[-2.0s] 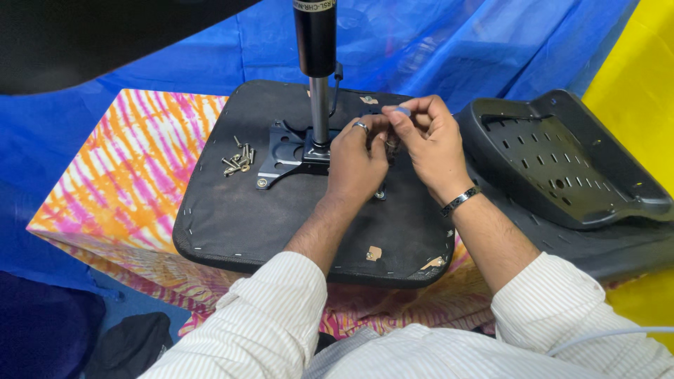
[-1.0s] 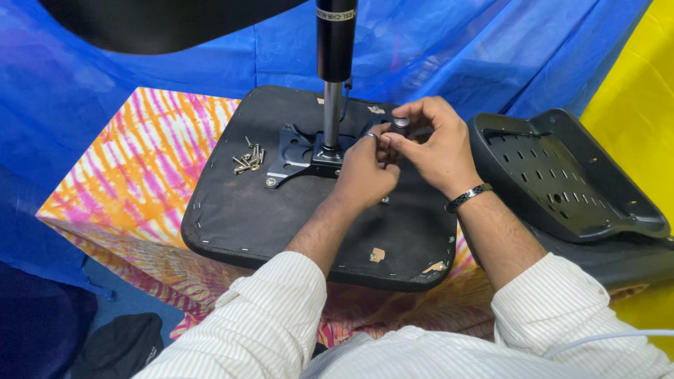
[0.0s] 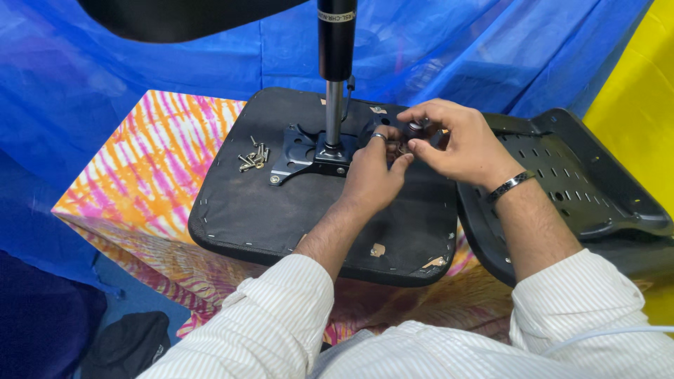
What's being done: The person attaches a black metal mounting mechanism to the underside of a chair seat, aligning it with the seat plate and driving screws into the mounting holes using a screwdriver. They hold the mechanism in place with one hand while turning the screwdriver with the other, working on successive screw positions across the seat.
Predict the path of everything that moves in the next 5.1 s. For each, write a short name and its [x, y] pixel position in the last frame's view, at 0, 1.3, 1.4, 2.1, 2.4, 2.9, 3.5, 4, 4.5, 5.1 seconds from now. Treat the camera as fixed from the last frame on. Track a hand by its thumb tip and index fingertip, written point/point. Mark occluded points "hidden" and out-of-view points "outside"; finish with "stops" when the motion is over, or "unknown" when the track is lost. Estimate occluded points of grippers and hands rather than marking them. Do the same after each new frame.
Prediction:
screwdriver with dark handle and silver cap: [409, 137] [407, 144] [405, 141] [407, 146] [396, 147] [399, 144] [396, 146] [404, 140] [410, 134] [411, 138]
left hand: [411, 156]/[400, 137] [405, 168]/[400, 159] [405, 166]/[399, 152] [392, 192]/[385, 187] [386, 189]/[384, 188] [390, 188]/[386, 187] [391, 190]/[382, 185] [393, 186]/[389, 183] stops
right hand: [411, 142]/[403, 115] [396, 142]/[418, 117] [395, 145]/[402, 114] [386, 136]/[413, 127] [397, 142]/[390, 119] [381, 138]/[403, 126] [385, 138]/[399, 121] [400, 138]/[400, 112] [406, 134]/[413, 104] [404, 130]/[409, 124]

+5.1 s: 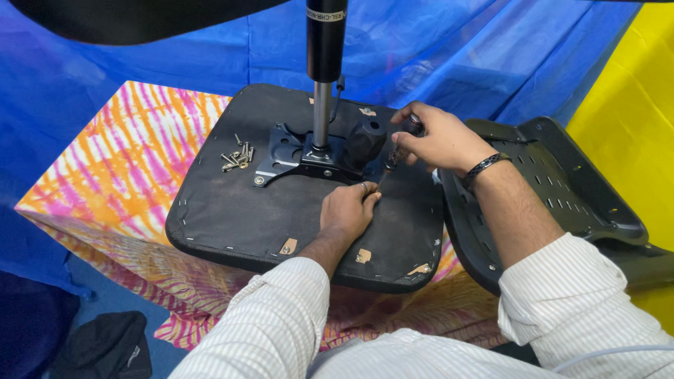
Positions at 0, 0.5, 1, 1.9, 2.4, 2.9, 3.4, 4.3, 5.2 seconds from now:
screwdriver with dark handle and silver cap: [401, 144] [405, 141] [398, 143] [403, 135] [400, 144] [410, 141] [394, 153] [382, 147] [382, 147]
right hand: [394, 136]/[400, 129] [388, 145]/[400, 114] [380, 136]/[417, 125] [397, 128]/[419, 112] [393, 119]/[413, 110] [402, 132]/[418, 125] [384, 143]/[379, 123] [379, 145]/[365, 122] [363, 146]/[390, 121]

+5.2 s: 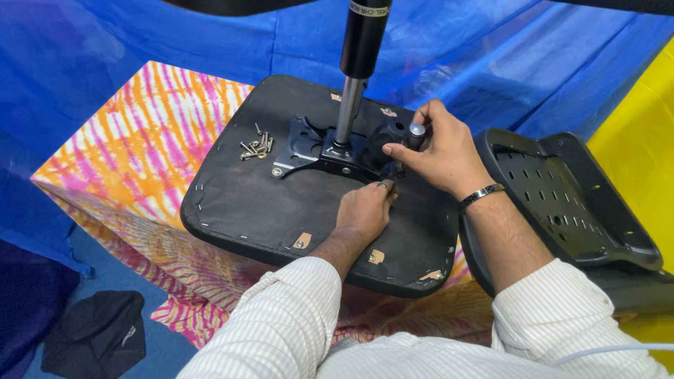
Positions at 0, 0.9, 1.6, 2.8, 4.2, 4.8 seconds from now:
screwdriver with dark handle and silver cap: [408, 148] [407, 146] [416, 148] [427, 151] [415, 154] [414, 161]
right hand: [388, 146]/[418, 123] [390, 129]/[416, 128] [392, 136]/[420, 132] [420, 141]/[419, 114] [407, 139]/[411, 131] [423, 136]/[407, 119]

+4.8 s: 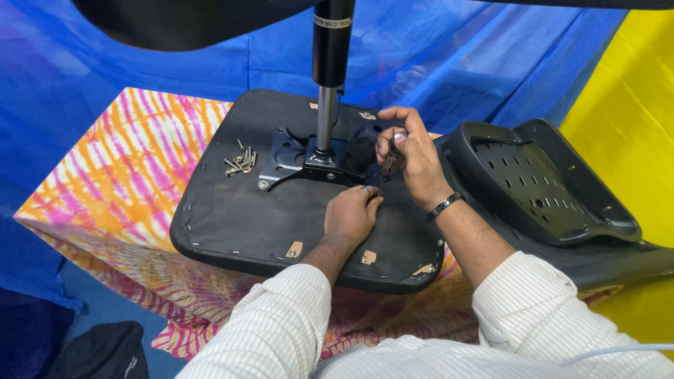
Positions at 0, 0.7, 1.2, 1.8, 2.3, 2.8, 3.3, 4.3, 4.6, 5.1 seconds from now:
screwdriver with dark handle and silver cap: [393, 159] [405, 157] [389, 153] [382, 151] [388, 149] [393, 151] [397, 151] [398, 151] [393, 150] [396, 145]
right hand: [398, 134]/[382, 119] [424, 126]/[407, 137] [386, 132]/[387, 127] [385, 126]/[375, 130] [402, 119]/[376, 123] [405, 129]/[387, 126] [391, 127]/[391, 131] [414, 120]/[392, 131] [399, 118]/[393, 125] [419, 113]/[381, 126]

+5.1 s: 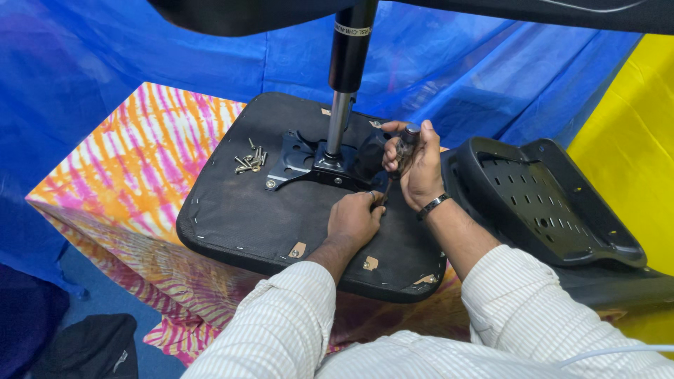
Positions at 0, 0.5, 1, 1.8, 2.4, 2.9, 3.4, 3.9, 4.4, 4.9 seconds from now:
right hand: [427, 122]/[389, 133] [397, 135]/[403, 141] [394, 140]/[391, 136] [410, 135]/[397, 131] [410, 138]/[401, 131] [418, 131]/[404, 132] [409, 126]/[400, 132] [406, 129]/[390, 133] [441, 127]/[415, 119] [404, 130]/[408, 130]

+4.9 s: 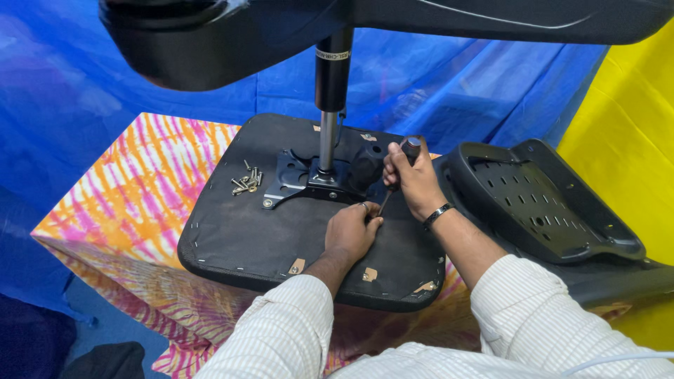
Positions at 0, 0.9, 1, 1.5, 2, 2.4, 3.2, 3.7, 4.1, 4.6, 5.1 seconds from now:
screwdriver with dark handle and silver cap: [401, 162] [380, 169] [381, 171] [392, 172] [392, 167] [393, 166] [406, 155] [399, 153] [402, 153] [408, 153] [408, 154]
left hand: [381, 220]/[377, 212] [381, 212]/[377, 213] [381, 212]/[376, 211] [381, 212]/[377, 208] [380, 208]/[378, 204] [381, 204]/[379, 203] [382, 197]/[380, 195] [379, 197]/[379, 194] [380, 197]/[380, 196] stops
right hand: [391, 143]/[395, 143] [382, 146]/[375, 147] [373, 152]/[378, 149] [375, 149]/[389, 155] [399, 137]/[392, 147] [409, 139]/[394, 152] [427, 123]/[408, 138] [418, 127]/[408, 126] [416, 138]/[412, 126] [423, 135]/[421, 123] [424, 136]/[421, 126]

